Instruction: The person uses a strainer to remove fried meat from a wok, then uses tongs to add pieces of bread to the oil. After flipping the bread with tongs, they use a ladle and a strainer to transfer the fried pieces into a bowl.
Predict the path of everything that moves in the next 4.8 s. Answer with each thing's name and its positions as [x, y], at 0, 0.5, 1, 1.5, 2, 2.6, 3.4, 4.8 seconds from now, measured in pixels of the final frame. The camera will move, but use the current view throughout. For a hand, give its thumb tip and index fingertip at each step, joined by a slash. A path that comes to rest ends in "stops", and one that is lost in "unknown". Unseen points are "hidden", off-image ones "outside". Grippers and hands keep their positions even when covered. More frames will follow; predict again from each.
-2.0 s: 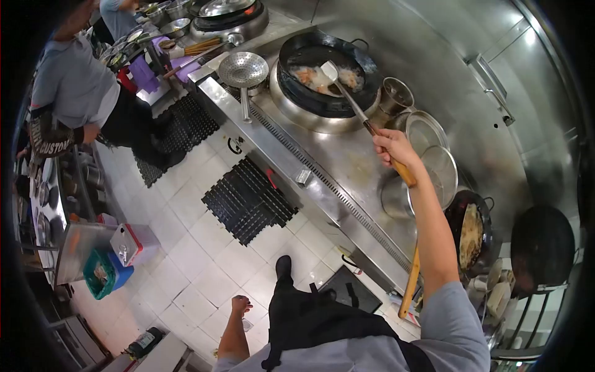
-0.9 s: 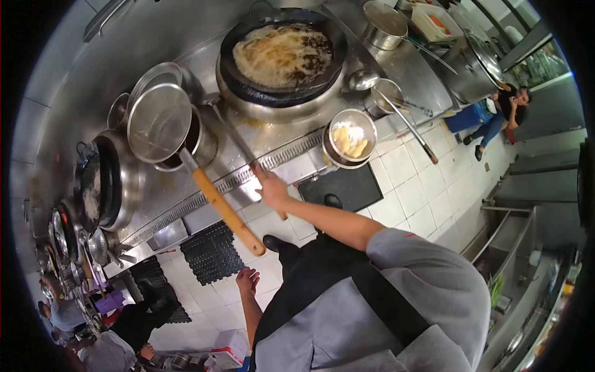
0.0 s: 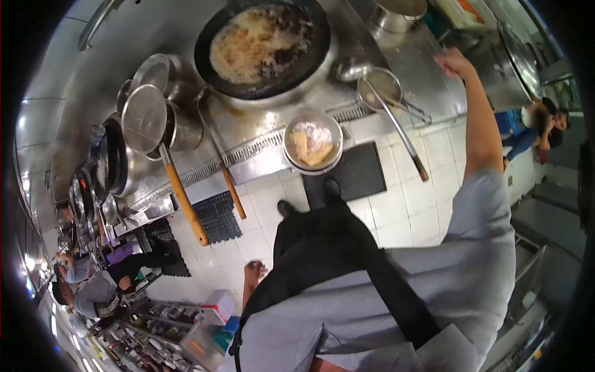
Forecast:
wire skimmer with metal handle: [420, 23] [357, 35] [265, 12] [290, 54] [281, 60] [294, 61] stops
small steel bowl with flour: [312, 139] [312, 139] [312, 139] [312, 139] [312, 139] [310, 139] [288, 180] [225, 132]
metal tongs: [407, 109] [407, 109] [407, 109] [407, 109] [407, 109] [407, 109] [398, 105] [244, 42]
pale yellow bread piece: [300, 143] [300, 143] [300, 143] [300, 143] [300, 143] [299, 144] [277, 189] [213, 63]
pale yellow bread piece: [317, 155] [317, 155] [317, 155] [317, 155] [316, 154] [315, 153] [299, 193] [245, 139]
left hand: [262, 263]/[262, 263] [264, 249]/[266, 248] [270, 245]/[273, 245] [300, 274]/[302, 274] [303, 291]/[308, 291] [302, 254]/[305, 253] [286, 207]/[288, 206] [226, 156]/[226, 160]
right hand: [437, 57]/[444, 59] [390, 76]/[384, 65] [322, 38]/[310, 28] [339, 81]/[317, 68] [358, 99]/[336, 82] [332, 128]/[331, 116] [402, 110]/[405, 100] [284, 38]/[277, 27]

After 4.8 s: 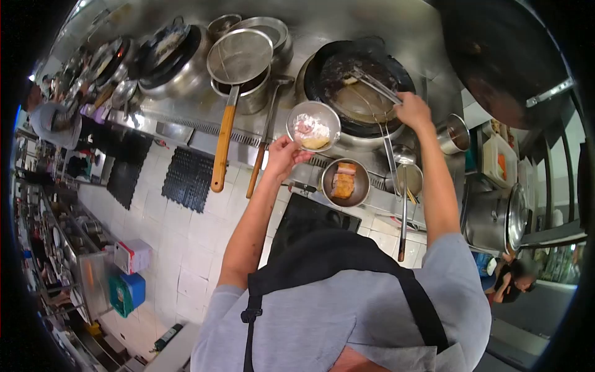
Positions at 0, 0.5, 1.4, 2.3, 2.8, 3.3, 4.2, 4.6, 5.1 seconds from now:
small steel bowl with flour: [313, 126] [314, 124] [295, 128] [319, 114] [319, 109] [326, 100] [330, 98] [338, 99] [347, 97]
metal tongs: [379, 88] [375, 108] [372, 101] [380, 93] [346, 114] [366, 96] [378, 109] [382, 103] [397, 96]
pale yellow bread piece: [351, 79] [361, 71] [361, 71] [361, 71] hidden hidden hidden hidden hidden
pale yellow bread piece: [316, 142] [324, 109] [336, 79] [336, 79] hidden hidden hidden hidden hidden
floured raw meat piece: hidden hidden [291, 126] [349, 77] hidden hidden hidden hidden hidden
left hand: [299, 142]/[296, 144] [301, 136]/[297, 141] [280, 144]/[280, 147] [306, 128]/[306, 130] [302, 125]/[301, 129] [314, 114]/[311, 118] [316, 114]/[317, 116] [324, 110]/[325, 114] [333, 110]/[332, 112]
right hand: [399, 108]/[399, 97] [408, 125]/[403, 112] [401, 119]/[398, 106] [403, 109]/[402, 99] [382, 128]/[376, 114] [401, 120]/[396, 108] [406, 130]/[401, 115] [411, 129]/[409, 114] [425, 128]/[423, 112]

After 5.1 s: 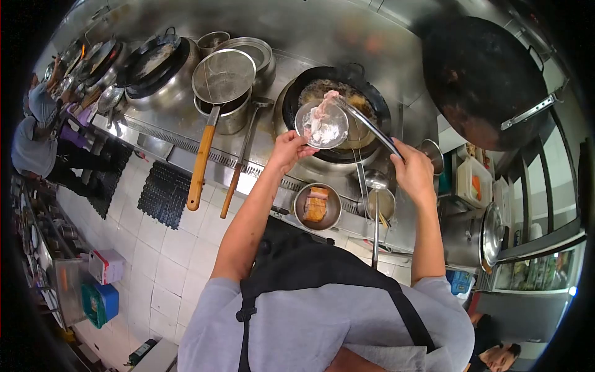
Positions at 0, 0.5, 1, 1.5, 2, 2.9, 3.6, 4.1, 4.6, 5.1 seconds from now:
small steel bowl with flour: [322, 124] [322, 119] [325, 122] [321, 116] [314, 121] [307, 118] [307, 116] [318, 120] [323, 93] [293, 121]
metal tongs: [369, 125] [372, 123] [365, 142] [373, 109] [360, 103] [368, 101] [350, 117] [368, 107] [360, 98] [368, 111]
floured raw meat piece: hidden hidden hidden hidden [319, 119] [340, 87] hidden hidden hidden hidden
floured raw meat strip: hidden hidden hidden hidden [302, 117] [298, 115] [312, 95] [347, 92] hidden hidden
heavily floured meat piece: hidden hidden hidden hidden hidden hidden [301, 120] [325, 110] [335, 84] hidden
left hand: [308, 136]/[307, 138] [309, 131]/[308, 133] [310, 134]/[307, 138] [308, 128]/[306, 132] [299, 134]/[295, 138] [294, 131]/[291, 135] [294, 131]/[294, 134] [305, 130]/[301, 135] [307, 104]/[306, 106] [275, 135]/[274, 138]
right hand: [395, 155]/[394, 140] [394, 152]/[395, 138] [388, 159]/[387, 144] [402, 140]/[400, 124] [379, 118]/[381, 110] [391, 121]/[391, 112] [375, 140]/[373, 128] [383, 119]/[386, 112] [384, 121]/[383, 109] [382, 129]/[382, 117]

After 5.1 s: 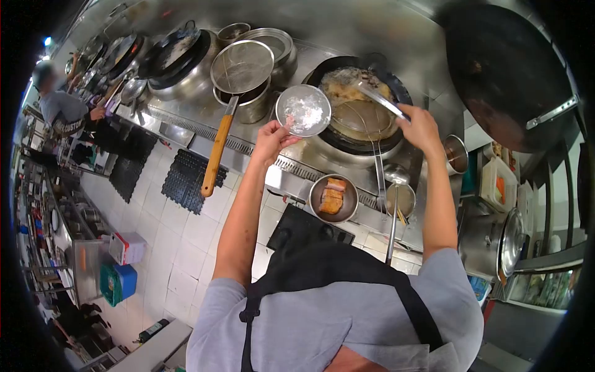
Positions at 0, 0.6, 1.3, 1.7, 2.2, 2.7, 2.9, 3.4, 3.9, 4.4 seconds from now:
small steel bowl with flour: [303, 111] [292, 132] [266, 219] [234, 253] [153, 290] [99, 276] [86, 266] [65, 236] [51, 236] hidden
metal tongs: [384, 101] [379, 100] [423, 216] hidden hidden hidden hidden hidden hidden hidden
left hand: [289, 124]/[288, 128] [280, 144]/[278, 147] [253, 231]/[255, 231] [235, 265]/[236, 265] [173, 291]/[174, 290] [117, 282]/[118, 280] [103, 275]/[103, 273] [75, 241]/[75, 240] [62, 232]/[63, 228] [115, 237]/[116, 238]
right hand: [399, 121]/[399, 107] [395, 120]/[399, 109] [433, 229]/[440, 226] [384, 190]/[386, 181] [239, 244]/[250, 245] [210, 221]/[213, 217] [152, 200]/[154, 202] [129, 209]/[130, 211] [143, 248]/[145, 247] [143, 263]/[145, 262]

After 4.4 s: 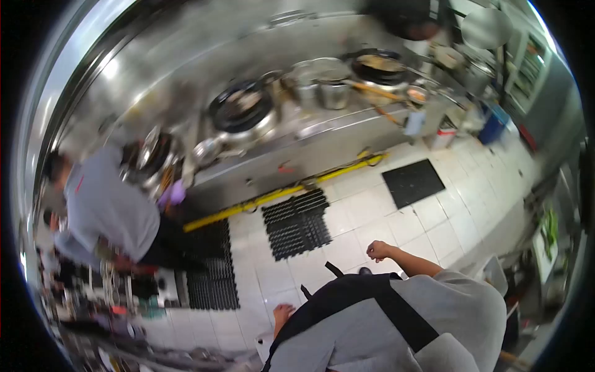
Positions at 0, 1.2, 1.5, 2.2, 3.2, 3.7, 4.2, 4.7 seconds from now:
metal spatula with wooden handle: [379, 109] [379, 109] [379, 109] [379, 109] [379, 109] [372, 101] [390, 69] [414, 66]
wire skimmer with metal handle: [404, 68] [404, 68] [404, 68] [404, 68] [409, 61] [418, 45] stops
left hand: [290, 306]/[291, 306] [383, 188]/[384, 188] [394, 163]/[395, 162] [409, 183]/[407, 184] [388, 125]/[388, 126] [392, 110]/[391, 112] [423, 83]/[420, 83] [414, 155]/[413, 158]
right hand: [371, 255]/[370, 256] [477, 204]/[475, 207] [462, 212]/[461, 216] [449, 78]/[448, 75] [427, 77]/[425, 75] [442, 78]/[437, 78] [418, 73]/[410, 70] [425, 65]/[423, 66]

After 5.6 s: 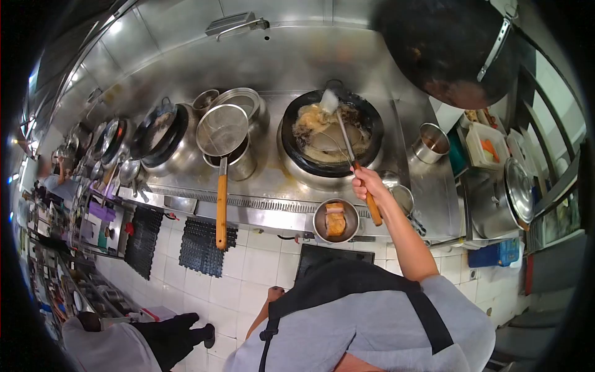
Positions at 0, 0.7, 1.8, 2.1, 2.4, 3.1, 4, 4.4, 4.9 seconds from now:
metal spatula with wooden handle: [351, 156] [361, 158] [350, 149] [356, 157] [383, 155] [345, 146] [339, 155] [343, 151] [358, 156]
left hand: [287, 291]/[284, 291] [283, 286]/[283, 289] [286, 283]/[287, 287] [285, 288]/[286, 291] [282, 293]/[283, 295] [283, 284]/[285, 285] [275, 285]/[277, 286] [275, 296]/[276, 298] [264, 303]/[265, 302]
right hand: [356, 171]/[356, 173] [363, 172]/[364, 174] [352, 161]/[353, 166] [362, 172]/[363, 174] [388, 173]/[386, 174] [353, 148]/[346, 153] [342, 171]/[343, 174] [347, 168]/[348, 172] [360, 178]/[358, 176]

